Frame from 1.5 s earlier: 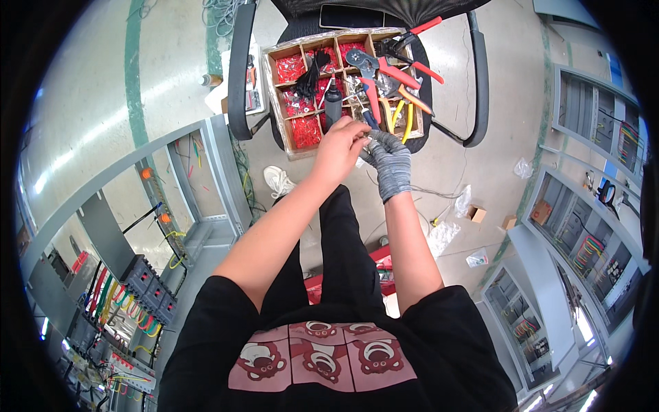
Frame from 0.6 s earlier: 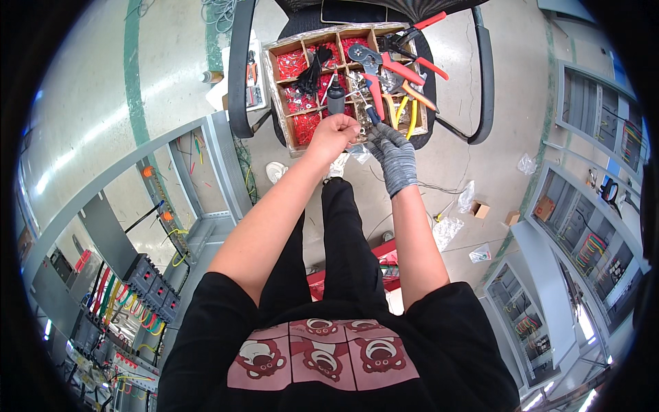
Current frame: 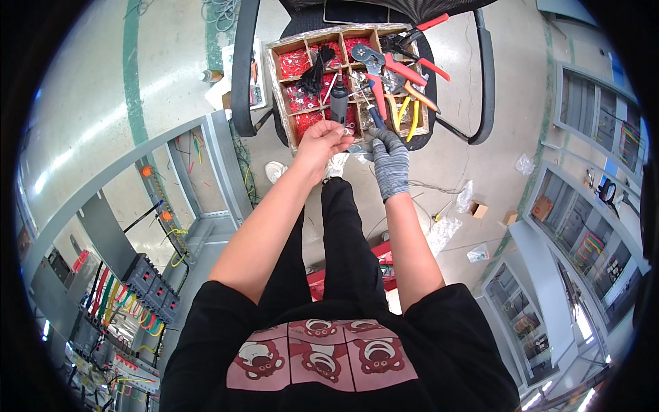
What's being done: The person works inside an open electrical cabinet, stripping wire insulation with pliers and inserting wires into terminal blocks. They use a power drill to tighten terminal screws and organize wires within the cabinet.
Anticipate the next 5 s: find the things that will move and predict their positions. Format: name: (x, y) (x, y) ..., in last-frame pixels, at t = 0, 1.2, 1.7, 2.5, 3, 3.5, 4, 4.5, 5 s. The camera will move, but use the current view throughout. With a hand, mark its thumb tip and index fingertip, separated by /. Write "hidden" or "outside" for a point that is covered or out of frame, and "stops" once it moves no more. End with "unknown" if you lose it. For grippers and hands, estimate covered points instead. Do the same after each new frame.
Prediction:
black crimping pliers with red handles: (409, 46) (409, 46) (409, 46) (409, 46) (409, 46) (409, 46) (427, 40) (361, 102) (189, 223)
small metal ring terminal: (348, 132) (289, 177) (288, 279) (303, 269) (310, 265) (268, 249) (252, 233) (231, 247) (207, 260)
left hand: (340, 129)/(342, 130) (283, 174)/(287, 174) (279, 259)/(278, 270) outside (296, 256)/(302, 253) (256, 245)/(259, 244) (250, 239)/(255, 233) (229, 252)/(231, 247) (209, 263)/(204, 262)
right hand: (375, 141)/(371, 132) (367, 142)/(362, 126) (385, 140)/(381, 132) (399, 125)/(400, 112) (374, 98)/(401, 59) (429, 66)/(436, 35) (431, 42)/(433, 30) (365, 130)/(367, 118) (209, 256)/(214, 252)

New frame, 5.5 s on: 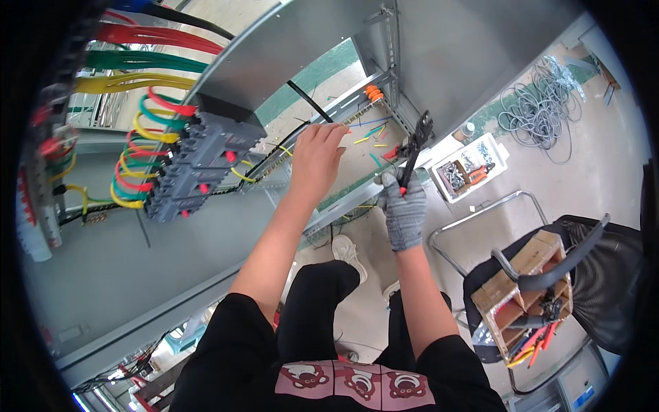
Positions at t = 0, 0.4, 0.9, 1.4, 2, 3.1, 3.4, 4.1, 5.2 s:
black crimping pliers with red handles: (414, 146) (388, 112) (380, 106) (371, 98) (373, 102) (384, 243) (379, 265) (352, 142) (350, 129)
thin black wire with white sleeve: hidden (346, 135) (340, 135) (338, 134) (328, 142) (307, 142) (303, 143) (309, 144) (303, 143)
small metal ring terminal: (371, 193) (354, 134) (351, 131) (348, 128) (343, 131) (315, 132) (311, 132) (318, 134) hidden
left hand: (342, 146)/(346, 136) (340, 138)/(345, 135) (338, 136)/(343, 132) (339, 136)/(342, 132) (338, 138)/(338, 131) (316, 134)/(317, 118) (314, 136)/(315, 120) (319, 140)/(319, 124) (314, 140)/(314, 126)
right hand: (385, 176)/(387, 176) (367, 134)/(366, 129) (361, 128)/(361, 120) (354, 125)/(356, 123) (351, 128)/(353, 117) (401, 255)/(405, 236) (390, 286)/(387, 260) (380, 170)/(379, 124) (386, 145)/(369, 116)

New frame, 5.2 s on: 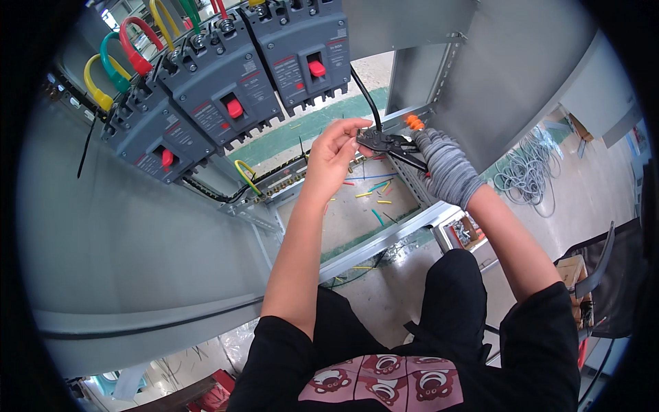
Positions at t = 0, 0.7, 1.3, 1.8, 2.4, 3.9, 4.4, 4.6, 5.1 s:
black crimping pliers with red handles: (393, 146) (386, 146) (390, 144) (393, 151) (504, 223) (400, 153) (398, 146) (394, 148) (388, 145)
coiled yellow-green wire: hidden hidden hidden hidden (317, 188) (327, 178) (318, 174) (312, 172) (310, 172)
left hand: (359, 144)/(367, 125) (355, 143)/(360, 126) (363, 140)/(369, 121) (368, 144)/(367, 121) (329, 216)/(336, 202) (345, 173)/(344, 172) (351, 178)/(352, 168) stops
right hand: (429, 170)/(415, 136) (421, 161)/(406, 137) (421, 166)/(410, 140) (414, 176)/(412, 156) (503, 289)/(462, 275) (358, 173)/(356, 165) (366, 157)/(363, 157) stops

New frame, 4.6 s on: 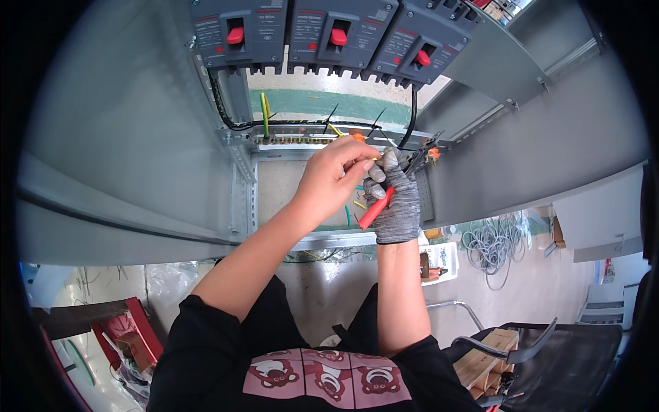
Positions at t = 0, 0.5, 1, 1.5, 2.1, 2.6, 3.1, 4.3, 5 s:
black crimping pliers with red handles: (418, 160) (415, 154) (419, 155) (418, 155) (416, 150) (410, 155) (403, 147) (370, 188) (374, 178)
coiled yellow-green wire: (345, 139) (342, 138) (342, 137) (342, 135) (350, 164) (347, 164) (337, 161) (326, 148) (325, 150)
small metal ring terminal: (382, 158) (382, 156) (379, 155) (375, 158) (372, 157) (368, 159) (370, 154) (352, 150) hidden
left hand: (368, 165)/(377, 157) (367, 164)/(373, 158) (367, 166)/(371, 158) (363, 164)/(366, 157) (361, 163)/(378, 152) (359, 161)/(375, 153) (363, 163)/(379, 146) (347, 156)/(361, 136) (346, 161)/(364, 142)
right hand: (391, 155)/(388, 151) (392, 155)/(386, 154) (385, 156)/(382, 154) (380, 158)/(378, 159) (376, 158)/(377, 159) (372, 157)/(372, 159) (373, 167)/(370, 173) (385, 232)/(403, 187) (401, 214)/(408, 174)

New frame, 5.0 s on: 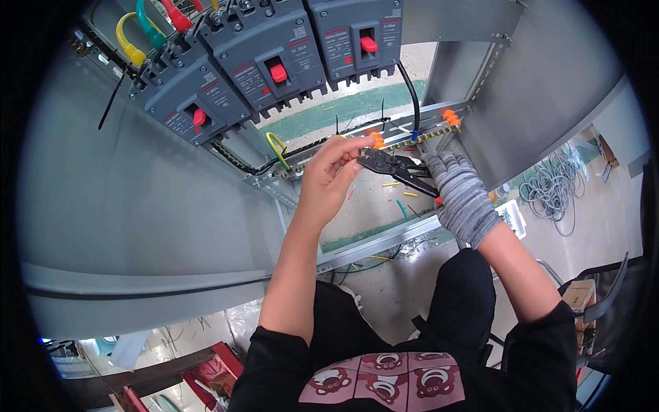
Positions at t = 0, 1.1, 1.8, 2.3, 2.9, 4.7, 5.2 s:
black crimping pliers with red handles: (399, 170) (400, 154) (393, 160) (395, 162) (392, 157) (574, 346) (558, 340)
coiled yellow-green wire: (338, 165) hidden hidden hidden hidden hidden (358, 166)
right hand: (437, 196)/(430, 154) (437, 158)/(417, 133) (427, 181)/(417, 146) (428, 182)/(417, 149) (426, 172)/(415, 148) (573, 370)/(578, 366) (564, 391)/(559, 402)

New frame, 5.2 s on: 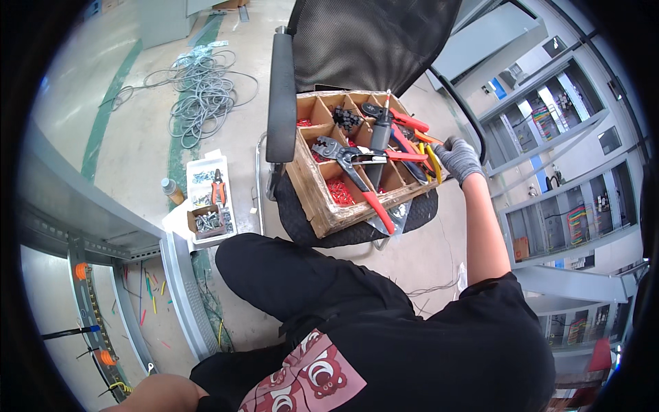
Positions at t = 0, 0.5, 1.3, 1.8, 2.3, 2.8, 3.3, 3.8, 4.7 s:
yellow-handled cutting pliers: (429, 156) (440, 146) (425, 20) (149, 331) (153, 346) (112, 354) (110, 348) (139, 381) (159, 395)
right hand: (433, 146)/(446, 151) (460, 147)/(465, 143) (474, 56)/(455, 61) (169, 340)/(158, 312) (169, 366)/(152, 346) (108, 357)/(117, 370) (104, 348)/(111, 364) (136, 390)/(150, 399) (160, 406)/(172, 406)

